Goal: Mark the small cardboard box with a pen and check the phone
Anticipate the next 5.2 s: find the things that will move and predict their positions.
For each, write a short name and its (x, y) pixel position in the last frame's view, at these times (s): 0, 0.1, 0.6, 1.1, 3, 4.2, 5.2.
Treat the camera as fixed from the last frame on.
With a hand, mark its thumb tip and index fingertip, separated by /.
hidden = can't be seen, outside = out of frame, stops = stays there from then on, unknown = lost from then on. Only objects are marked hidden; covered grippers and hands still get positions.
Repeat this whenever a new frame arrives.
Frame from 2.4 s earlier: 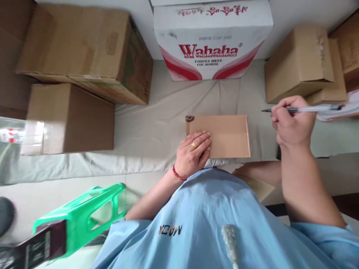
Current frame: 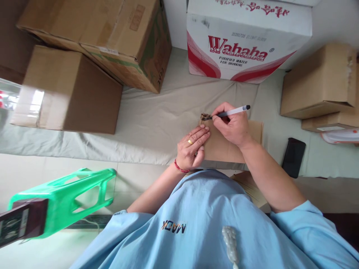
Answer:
small cardboard box: (231, 142) (231, 142) (230, 142) (230, 142) (240, 139) (246, 135) (240, 139)
black smartphone: (293, 157) (293, 157) (293, 157) (293, 157) (294, 160) (247, 148) (304, 161)
left hand: (201, 147)/(213, 133) (201, 147)/(213, 133) (201, 147)/(212, 134) (200, 146)/(213, 134) (214, 161)/(208, 139) stops
right hand: (212, 118)/(213, 119) (211, 119)/(212, 119) (214, 117)/(215, 117) (216, 113)/(217, 115) (281, 159)/(289, 163) (219, 149)/(243, 136) (286, 157)/(302, 164)

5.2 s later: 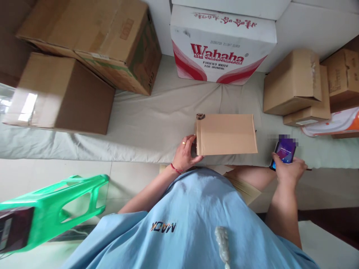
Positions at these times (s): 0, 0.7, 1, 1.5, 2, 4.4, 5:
small cardboard box: (227, 134) (226, 133) (227, 134) (233, 142) (281, 103) (268, 77) (268, 77)
taped cardboard box with corner hole: (59, 95) (59, 95) (59, 95) (59, 95) (59, 95) hidden (192, 143)
right hand: (271, 151)/(286, 157) (256, 134)/(245, 133) (252, 142)/(247, 131) (252, 162)/(251, 144) (268, 134)/(299, 123) (250, 148)/(249, 144) (246, 149)/(244, 146)

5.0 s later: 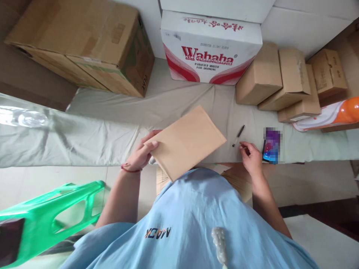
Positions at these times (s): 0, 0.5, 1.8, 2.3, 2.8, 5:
taped cardboard box with corner hole: (187, 142) (199, 141) (206, 137) (203, 128) (173, 138) (205, 121)
left hand: (158, 141)/(165, 134) (168, 128)/(178, 129) (201, 140)/(187, 113) (195, 139)/(179, 106) (134, 140)/(134, 125) (194, 144)/(195, 143)

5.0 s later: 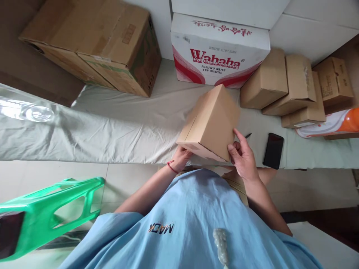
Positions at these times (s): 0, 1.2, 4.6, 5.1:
taped cardboard box with corner hole: (210, 124) (192, 148) (230, 134) (227, 140)
pen with black grip: (247, 137) (247, 137) hidden (259, 161)
left hand: (197, 146)/(198, 145) (178, 150)/(175, 131) (204, 149)/(203, 125) (212, 156)/(198, 114)
right hand: (227, 145)/(232, 130) (241, 146)/(242, 135) unknown

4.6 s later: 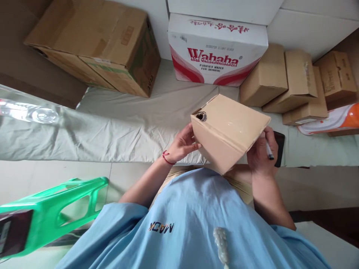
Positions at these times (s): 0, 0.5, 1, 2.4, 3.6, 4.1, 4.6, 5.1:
taped cardboard box with corner hole: (229, 132) (225, 137) (226, 142) (224, 142) (224, 142) (226, 141) stops
pen with black grip: hidden (259, 157) (289, 140) (247, 122) (240, 123) (311, 132) hidden hidden
black smartphone: (279, 148) (279, 148) (279, 148) (279, 148) (279, 148) (279, 148) (275, 142) (273, 145)
left hand: (202, 147)/(202, 123) (209, 153)/(195, 111) (218, 148)/(204, 118) (217, 149)/(206, 120) (217, 150)/(206, 120) (216, 150)/(205, 121) (215, 148)/(204, 120) (216, 147)/(205, 119)

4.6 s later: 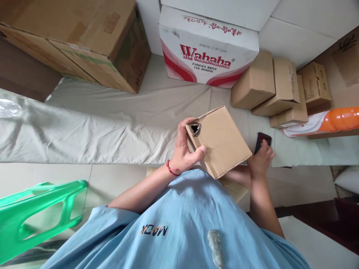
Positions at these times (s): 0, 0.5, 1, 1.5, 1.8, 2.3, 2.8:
taped cardboard box with corner hole: (219, 142) (220, 137) (227, 131) (216, 132) (216, 129) (231, 130) (191, 139)
black smartphone: (263, 143) (262, 147) (260, 148) (229, 145) (227, 149) (292, 156) (262, 149)
left hand: (206, 150)/(196, 121) (208, 148)/(197, 120) (209, 146)/(199, 119) (214, 141)/(203, 116) (212, 141)/(203, 117) (213, 144)/(203, 117) (152, 140)/(154, 127)
right hand: (250, 148)/(267, 143) (252, 149)/(268, 153) (252, 151)/(262, 151) (214, 165)/(246, 144) (209, 165)/(242, 147) (265, 161)/(303, 154) (252, 153)/(266, 152)

